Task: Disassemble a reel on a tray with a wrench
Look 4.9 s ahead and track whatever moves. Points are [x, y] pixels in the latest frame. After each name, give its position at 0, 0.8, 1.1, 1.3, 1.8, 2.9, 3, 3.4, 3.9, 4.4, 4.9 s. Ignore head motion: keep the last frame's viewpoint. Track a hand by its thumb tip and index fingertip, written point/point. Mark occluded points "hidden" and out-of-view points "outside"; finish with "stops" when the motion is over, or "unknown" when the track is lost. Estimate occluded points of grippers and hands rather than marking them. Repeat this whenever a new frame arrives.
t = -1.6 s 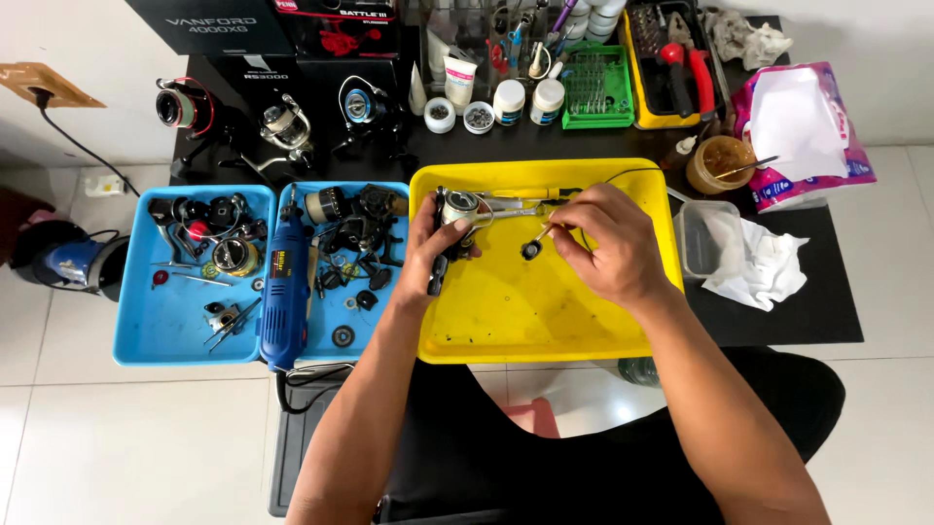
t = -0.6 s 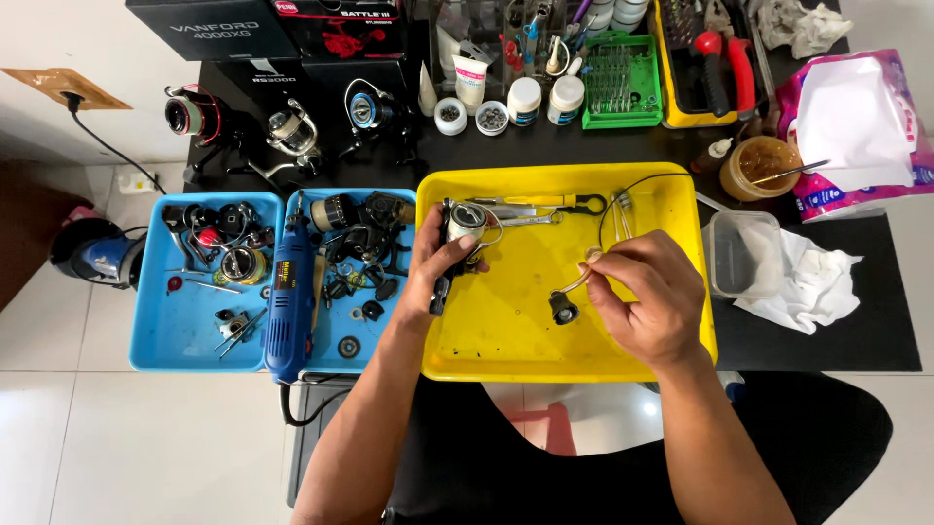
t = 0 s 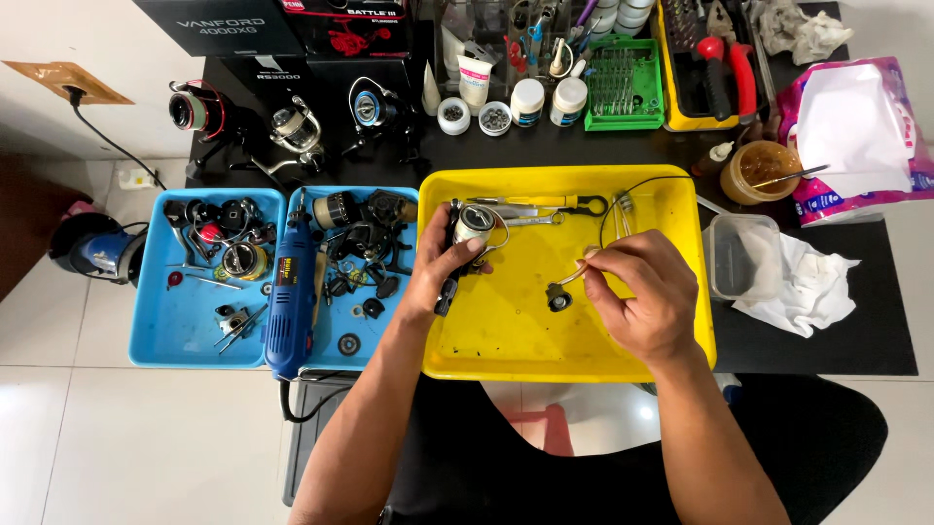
right hand: [586, 258]/[586, 256] [587, 259]/[587, 257] [587, 259]/[585, 257] [586, 259]/[584, 257] [583, 256]/[584, 254] [579, 259]/[579, 260] [579, 258]/[579, 259] [577, 259]/[575, 259] [572, 265]/[575, 261] [562, 275]/[567, 270] [555, 290]/[555, 287]

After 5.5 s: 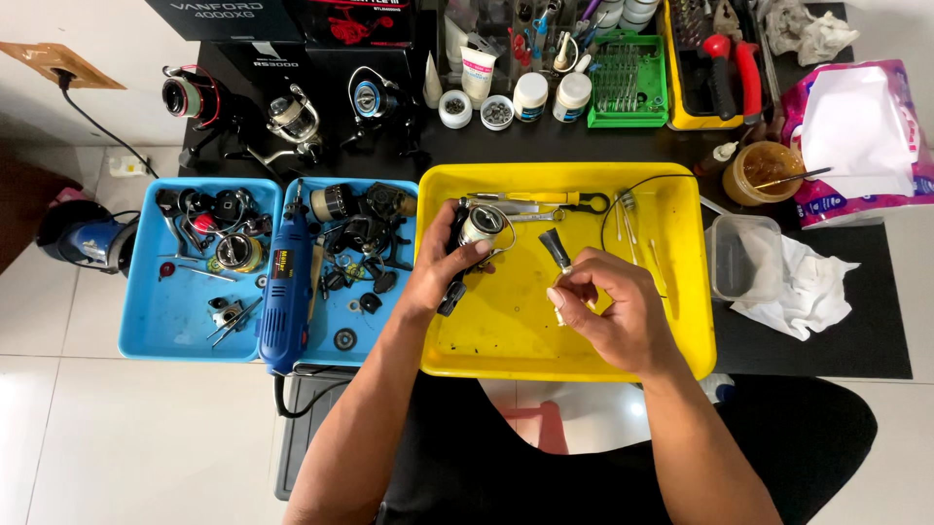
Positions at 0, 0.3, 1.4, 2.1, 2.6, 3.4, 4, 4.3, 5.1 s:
black spinning reel body: [467, 251] [468, 252] [467, 252] [467, 252] [468, 251] [501, 278] [482, 276] [464, 258] [463, 266]
metal crank handle with black grip: [563, 270] [567, 267] [570, 287] [554, 321] [548, 275] [541, 307] stops
silver spool with pale line: [482, 225] [482, 224] [484, 224] [483, 224] [484, 225] [539, 271] [518, 270] [493, 243] [490, 249]
small black drag knob: [486, 217] [487, 218] [488, 218] [487, 218] [488, 218] [560, 268] [535, 269] [505, 237] [501, 242]
left hand: [487, 243]/[482, 209] [489, 243]/[483, 209] [489, 242]/[482, 210] [488, 243]/[483, 212] [491, 245]/[486, 209] [528, 303]/[523, 244] [505, 289]/[514, 247] [482, 264]/[486, 227] [478, 265]/[479, 232]
right hand: [551, 294]/[558, 303] [560, 288]/[564, 298] [566, 308]/[564, 319] [548, 340]/[537, 348] [554, 297]/[561, 297] [572, 278]/[565, 254] [546, 277]/[544, 263] stops

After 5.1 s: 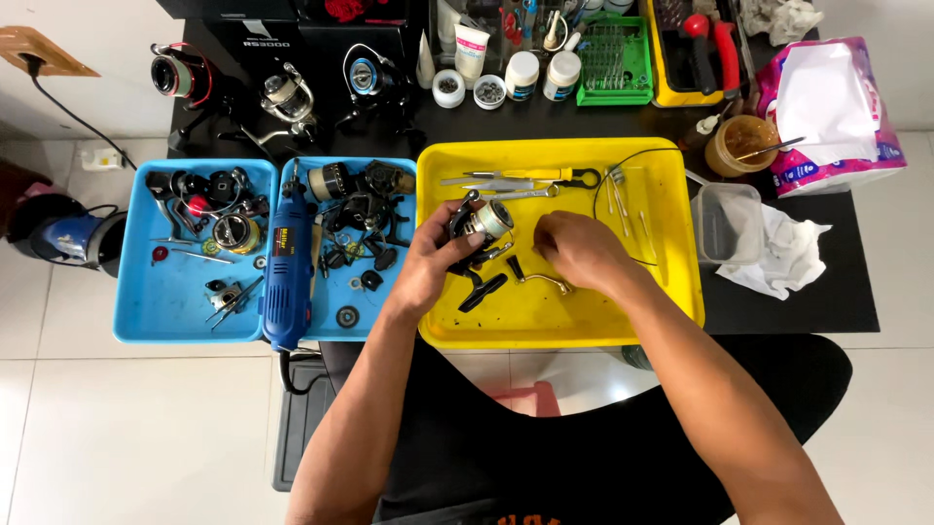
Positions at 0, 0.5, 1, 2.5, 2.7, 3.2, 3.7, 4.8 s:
black spinning reel body: [466, 238] [467, 239] [476, 240] [502, 240] [503, 232] [497, 236] [501, 238] [498, 246]
silver spool with pale line: [492, 220] [492, 221] [500, 225] [532, 227] [531, 221] [528, 223] [531, 227] [528, 235]
small black drag knob: [502, 213] [501, 214] [510, 219] [548, 225] [546, 220] [542, 222] [545, 225] [542, 232]
left hand: [481, 235]/[480, 205] [478, 238]/[479, 208] [489, 240]/[488, 205] [521, 232]/[522, 215] [522, 231]/[525, 207] [517, 223]/[518, 209] [524, 231]/[523, 212] [524, 238]/[521, 221]
right hand: [543, 243]/[538, 238] [647, 171]/[650, 166] [629, 177]/[620, 167] [554, 229]/[549, 219] [557, 222]/[553, 214] [554, 227]/[548, 216] [555, 223]/[552, 216] [550, 237]/[546, 228]

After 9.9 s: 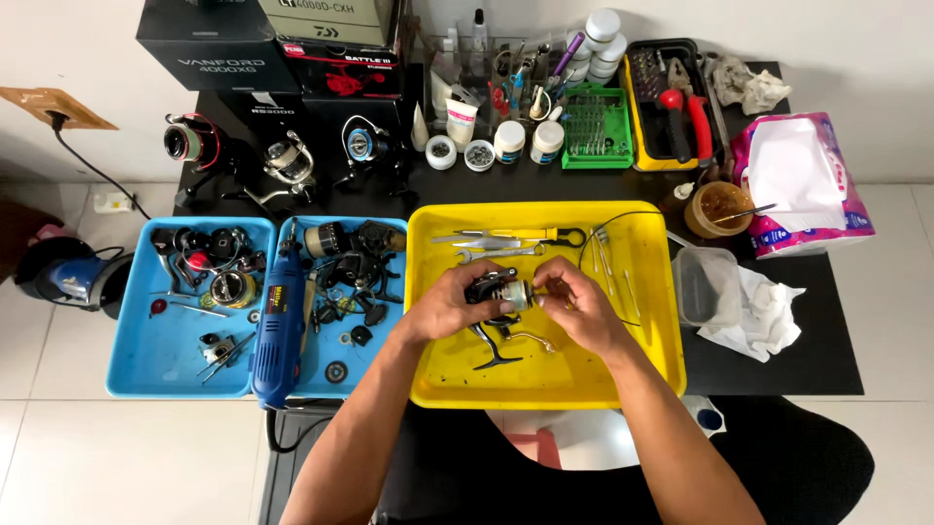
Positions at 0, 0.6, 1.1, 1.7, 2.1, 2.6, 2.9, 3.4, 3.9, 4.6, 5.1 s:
silver spool with pale line: [517, 296] [519, 293] [517, 286] [517, 292] [520, 298] [521, 290] [520, 291] [519, 287] [515, 280] [530, 276] [532, 276]
small black drag knob: [530, 293] [534, 292] [532, 285] [531, 291] [534, 297] [536, 288] [535, 289] [534, 286] [527, 278] [544, 275] [544, 276]
left hand: [510, 307]/[512, 279] [510, 311]/[515, 274] [507, 308]/[510, 271] [508, 305]/[509, 270] [509, 306]/[513, 276] [508, 311]/[510, 273] [509, 306]/[511, 272] [505, 299]/[504, 267] [503, 299]/[501, 263] [516, 298]/[518, 260] [516, 295]/[516, 257]
right hand: [539, 303]/[533, 286] [537, 291]/[540, 294] [542, 291]/[540, 286] [540, 294]/[539, 286] [542, 293]/[534, 289] [538, 290]/[537, 292] [539, 295]/[533, 285] [541, 297]/[535, 285] [536, 281]/[534, 280] [551, 280]/[546, 271] [553, 273]/[552, 263]

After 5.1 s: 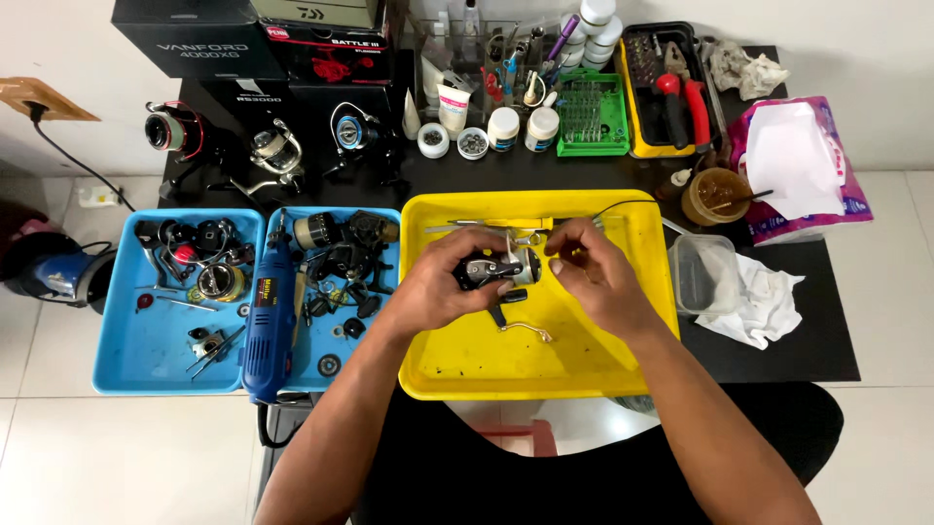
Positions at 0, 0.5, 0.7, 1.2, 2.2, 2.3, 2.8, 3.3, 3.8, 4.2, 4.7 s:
black spinning reel body: [486, 273] [489, 276] [489, 280] [493, 282] [503, 295] [503, 294] [481, 302] [475, 302] [481, 278] [494, 279] [489, 282]
silver spool with pale line: [525, 267] [527, 269] [525, 276] [525, 274] [534, 288] [534, 288] [516, 293] [516, 296] [514, 264] [531, 274] [588, 278]
small black drag knob: [537, 267] [540, 269] [538, 276] [538, 276] [545, 286] [546, 286] [534, 291] [540, 296] [556, 275] [557, 265] [569, 271]
left hand: [509, 286]/[509, 247] [510, 288]/[511, 250] [511, 295]/[513, 259] [515, 293]/[517, 260] [520, 306]/[526, 276] [520, 304]/[526, 273] [501, 278]/[505, 279] [511, 272]/[513, 287] [502, 267]/[504, 257] [516, 293]/[517, 259] [508, 305]/[504, 258]
right hand: [546, 264]/[546, 254] [546, 270]/[543, 259] [542, 280]/[540, 270] [541, 283]/[539, 279] [545, 287]/[543, 280] [548, 291]/[547, 279] [537, 293]/[538, 289] [557, 311]/[546, 312] [565, 277]/[571, 266] [558, 269]/[563, 254] [594, 269]/[598, 250]

